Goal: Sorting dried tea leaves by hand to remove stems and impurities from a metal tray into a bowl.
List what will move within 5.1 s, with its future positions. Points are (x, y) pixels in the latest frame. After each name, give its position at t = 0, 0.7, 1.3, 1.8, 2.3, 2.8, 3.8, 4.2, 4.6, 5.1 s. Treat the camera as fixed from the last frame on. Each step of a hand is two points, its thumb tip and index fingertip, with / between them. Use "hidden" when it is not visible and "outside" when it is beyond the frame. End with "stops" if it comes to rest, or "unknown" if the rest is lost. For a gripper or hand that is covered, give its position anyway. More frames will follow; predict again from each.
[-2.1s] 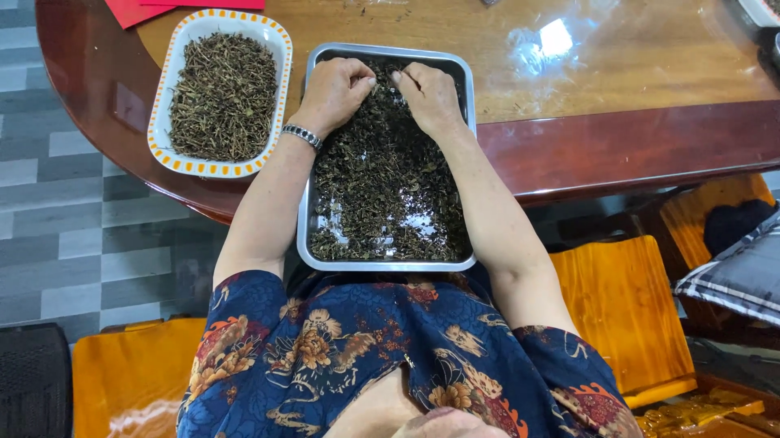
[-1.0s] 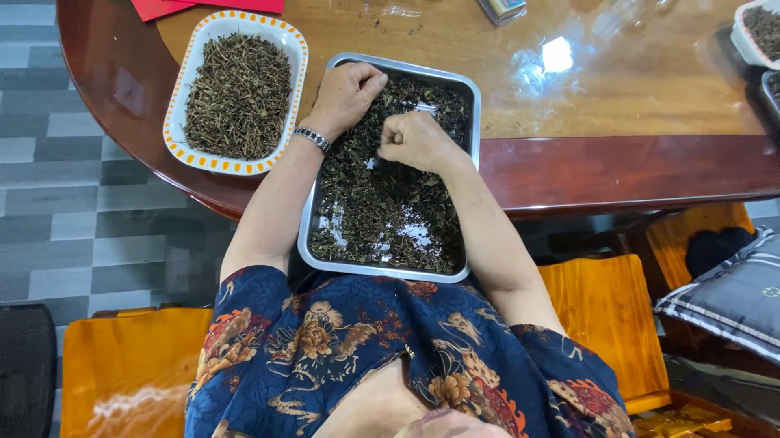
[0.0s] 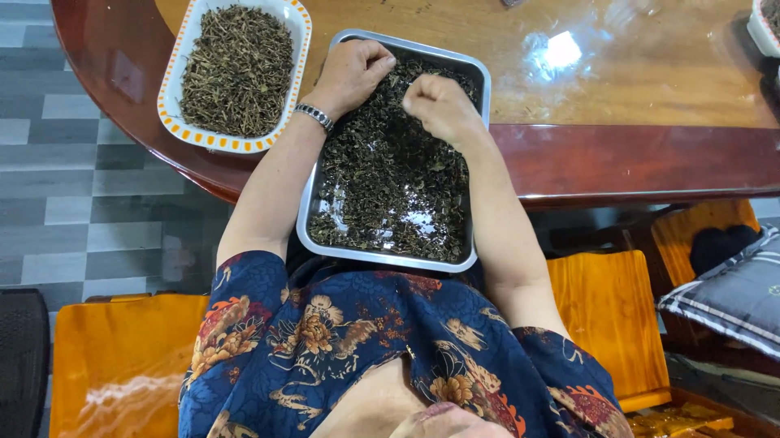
left hand: (394, 61)/(392, 68) (400, 60)/(371, 86) (398, 42)/(383, 88) (400, 45)/(387, 84) (401, 45)/(386, 78) (402, 49)/(392, 64) (388, 33)/(380, 43) (390, 46)/(378, 44) (379, 52)/(391, 41) (413, 70)/(412, 65)
right hand: (404, 105)/(405, 108) (421, 64)/(404, 61) (408, 149)/(423, 148) (420, 125)/(424, 131) (401, 107)/(402, 109) (406, 71)/(405, 64) (414, 72)/(415, 73) (423, 89)/(420, 78) (412, 80)/(415, 83) (411, 75)/(419, 79)

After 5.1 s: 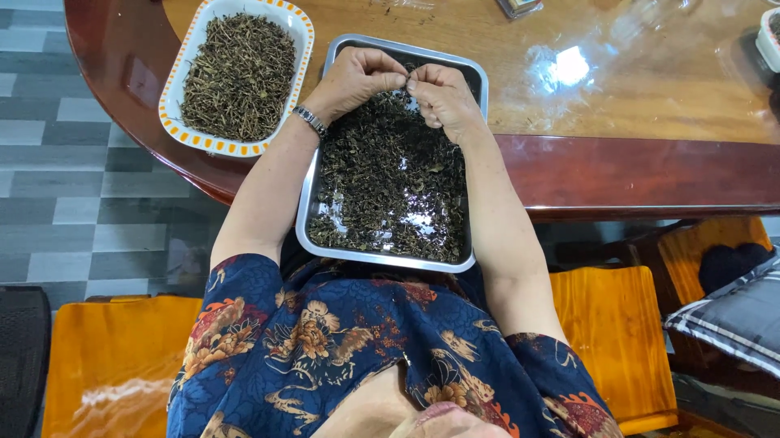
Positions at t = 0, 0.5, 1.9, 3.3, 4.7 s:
left hand: (407, 80)/(406, 75) (395, 63)/(395, 64) (415, 90)/(407, 87) (399, 62)/(401, 64) (401, 70)/(391, 78)
right hand: (405, 84)/(413, 88) (394, 130)/(406, 129) (407, 85)/(416, 96) (412, 85)/(404, 97) (436, 78)/(433, 81)

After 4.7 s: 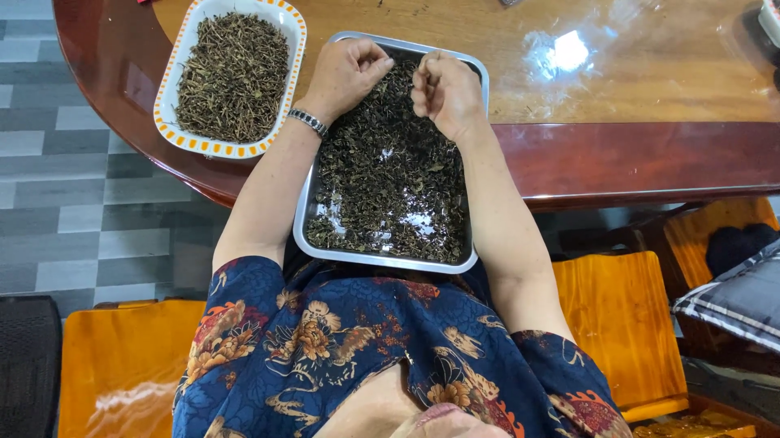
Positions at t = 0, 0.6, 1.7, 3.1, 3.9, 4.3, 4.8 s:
left hand: (392, 63)/(383, 71) (385, 67)/(381, 74) (381, 67)/(378, 73) (385, 71)/(381, 75) (400, 60)/(404, 63) (394, 59)/(386, 60) (382, 36)/(370, 47)
right hand: (427, 68)/(425, 72) (454, 105)/(463, 112) (424, 109)/(420, 118) (408, 105)/(412, 108) (402, 70)/(399, 79) (410, 74)/(411, 76) (407, 88)/(398, 81)

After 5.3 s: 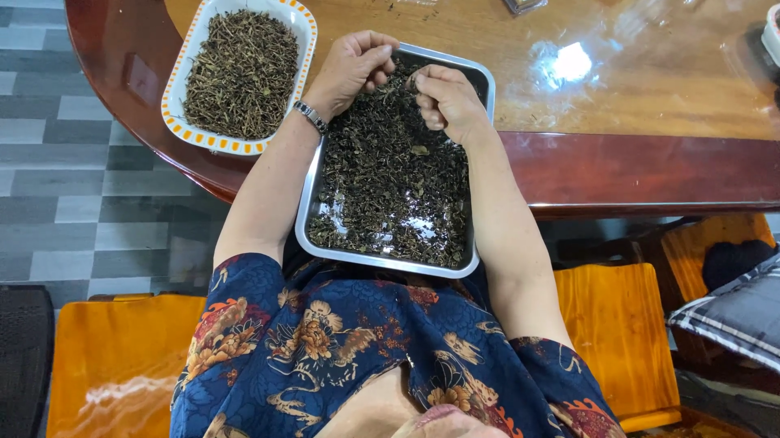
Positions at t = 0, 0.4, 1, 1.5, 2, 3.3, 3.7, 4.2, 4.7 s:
left hand: (393, 50)/(397, 49) (397, 46)/(394, 51) (394, 54)/(389, 63) (395, 72)/(396, 73) (396, 67)/(397, 70) (405, 60)/(395, 70) (396, 43)/(394, 59) (395, 63)/(390, 72) (395, 63)/(392, 70)
right hand: (414, 79)/(414, 86) (416, 80)/(420, 80) (423, 105)/(417, 95) (399, 109)/(406, 103) (402, 106)/(407, 101) (406, 95)/(413, 90) (351, 147)/(349, 117) (412, 102)/(415, 82) (393, 105)/(394, 107)

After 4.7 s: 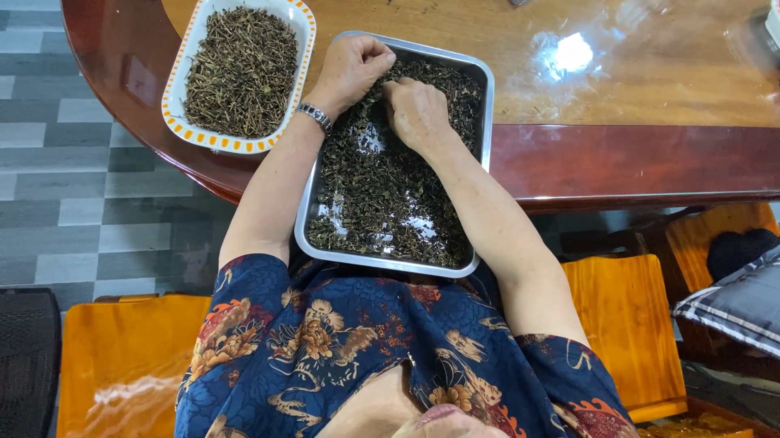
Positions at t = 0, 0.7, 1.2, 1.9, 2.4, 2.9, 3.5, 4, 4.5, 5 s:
metal tray of tea leaves: (396, 153) (396, 153) (396, 153) (396, 153) (396, 153) (396, 153) (396, 153) (396, 153) (396, 153) (400, 136)
left hand: (393, 58)/(390, 64) (411, 65)/(413, 60) (402, 52)/(391, 59) (388, 40)/(383, 50) (389, 48)/(385, 49) (373, 42)/(378, 30) (372, 19)/(361, 29) (381, 43)/(373, 41) (380, 38)/(370, 41) (365, 30)/(373, 29)
right hand: (392, 100)/(393, 102) (410, 70)/(415, 75) (423, 65)/(418, 71) (396, 111)/(415, 86) (393, 109)/(397, 100) (419, 83)/(421, 77) (421, 101)/(419, 95) (418, 107)/(418, 105) (419, 119)/(415, 119) (440, 59)/(437, 70)

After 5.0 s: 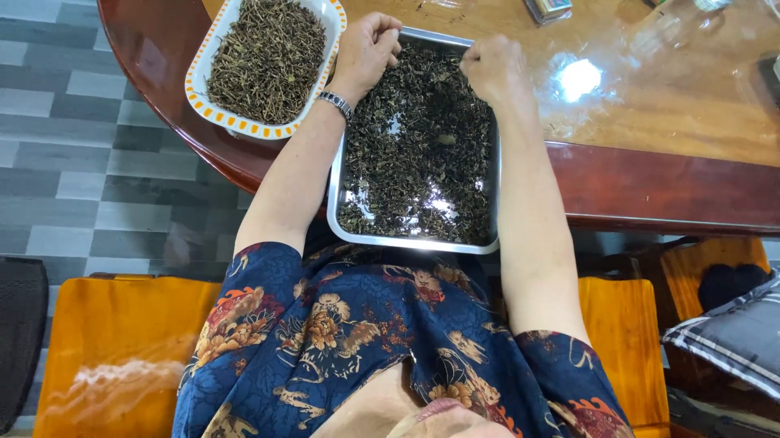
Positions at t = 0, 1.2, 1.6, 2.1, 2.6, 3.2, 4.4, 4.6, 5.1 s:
left hand: (394, 33)/(402, 33) (427, 79)/(402, 96) (393, 7)/(397, 42) (381, 3)/(391, 33) (421, 84)/(417, 82) (414, 85)/(413, 81) (409, 57)/(414, 60) (407, 61)/(412, 63) (404, 80)/(404, 74)
right hand: (465, 69)/(461, 79) (426, 72)/(424, 76) (416, 74)/(415, 73) (417, 88)/(411, 92) (428, 88)/(427, 84) (440, 86)/(442, 90) (440, 71)/(443, 72) stops

